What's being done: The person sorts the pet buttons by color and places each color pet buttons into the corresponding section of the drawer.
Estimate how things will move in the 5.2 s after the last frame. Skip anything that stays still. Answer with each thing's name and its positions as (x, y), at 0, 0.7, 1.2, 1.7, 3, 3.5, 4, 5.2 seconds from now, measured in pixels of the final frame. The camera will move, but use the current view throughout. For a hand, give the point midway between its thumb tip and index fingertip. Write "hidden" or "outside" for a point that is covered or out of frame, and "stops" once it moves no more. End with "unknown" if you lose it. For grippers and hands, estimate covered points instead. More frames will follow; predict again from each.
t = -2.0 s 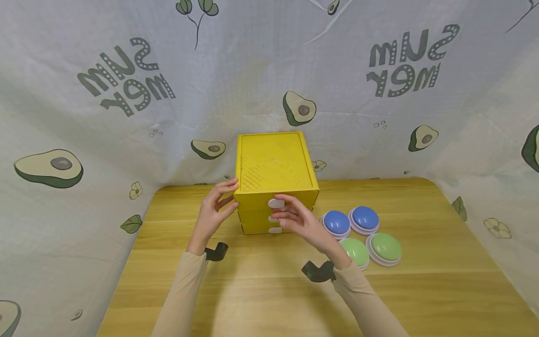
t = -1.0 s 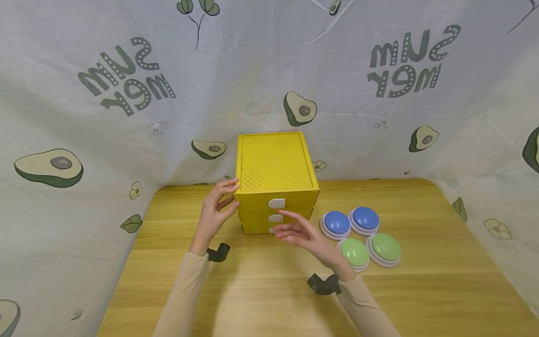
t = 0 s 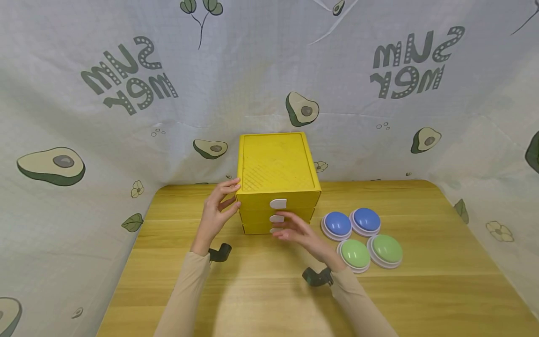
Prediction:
yellow drawer with white handle: (275, 217) (275, 220) (277, 222) (278, 229) (280, 244) stops
right hand: (288, 225) (289, 227) (290, 235) (291, 250) (297, 285) (296, 289) (296, 290) (328, 275)

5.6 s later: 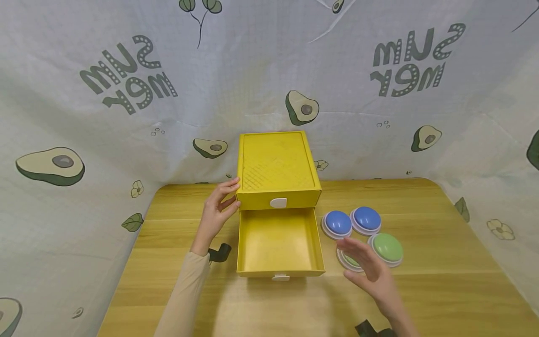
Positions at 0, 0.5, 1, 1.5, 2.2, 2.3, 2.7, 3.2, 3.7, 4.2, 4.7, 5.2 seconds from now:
green pet button: (350, 259) (350, 259) (350, 259) (354, 253) (352, 253) (352, 253) (353, 254) (357, 251) (360, 247) (348, 243) (321, 242) (293, 243)
right hand: (357, 258) (367, 255) (370, 254) (373, 254) (367, 253) (367, 253) (367, 254) (373, 252) (377, 248) (366, 244) (337, 241) (307, 243)

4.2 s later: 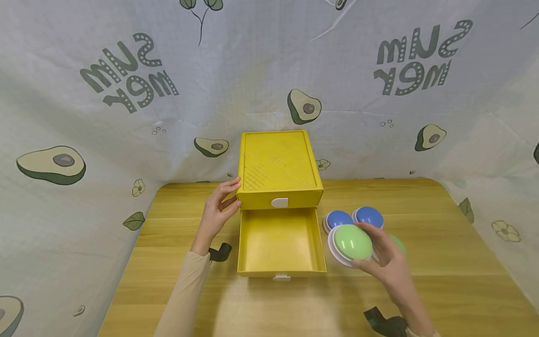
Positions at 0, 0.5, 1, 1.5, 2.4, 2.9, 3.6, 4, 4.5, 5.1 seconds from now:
green pet button: (350, 244) (323, 243) (295, 244) (272, 245) (259, 246) (263, 253) stops
right hand: (368, 245) (339, 242) (309, 244) (283, 242) (268, 244) (268, 245) (283, 240) (314, 237) (358, 238) (395, 239)

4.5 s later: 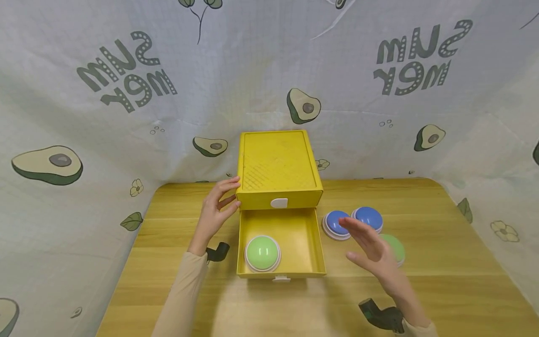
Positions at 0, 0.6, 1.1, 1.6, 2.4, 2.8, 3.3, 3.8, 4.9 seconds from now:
green pet button: (392, 248) (392, 248) (392, 248) (392, 248) (392, 248) (388, 250) (388, 250) (390, 249) (372, 239)
right hand: (358, 238) (395, 240) (411, 243) (413, 246) (409, 247) (406, 248) (404, 248) (408, 247) (392, 240)

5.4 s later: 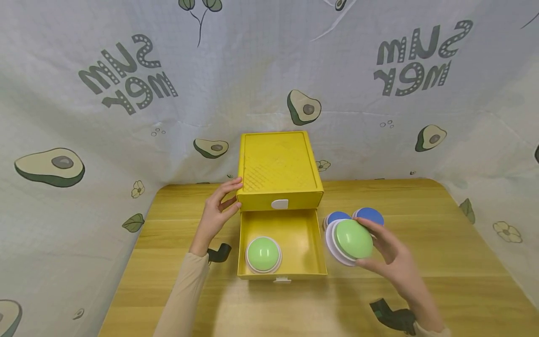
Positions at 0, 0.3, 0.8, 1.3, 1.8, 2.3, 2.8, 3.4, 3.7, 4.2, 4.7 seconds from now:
green pet button: (350, 242) (338, 243) (320, 247) (307, 250) (302, 250) (301, 248) (296, 254) stops
right hand: (370, 242) (358, 242) (337, 246) (325, 248) (317, 247) (314, 249) (315, 248) (317, 247) (317, 263) (305, 303) (298, 315)

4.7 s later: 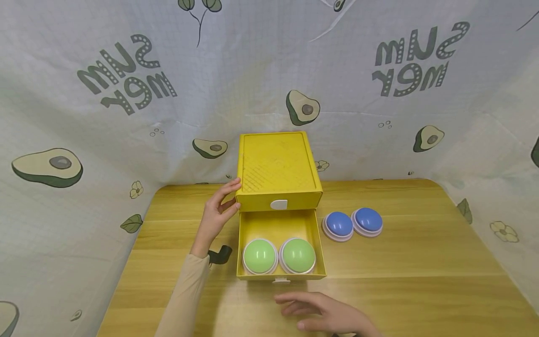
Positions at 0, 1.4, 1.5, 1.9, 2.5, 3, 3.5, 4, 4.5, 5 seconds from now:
yellow drawer with white handle: (280, 246) (280, 240) (280, 238) (279, 233) (277, 224) (277, 221) stops
right hand: (297, 314) (294, 277) (294, 274) (292, 258) (289, 239) (287, 231) (287, 228) (287, 226) (290, 229) (291, 238)

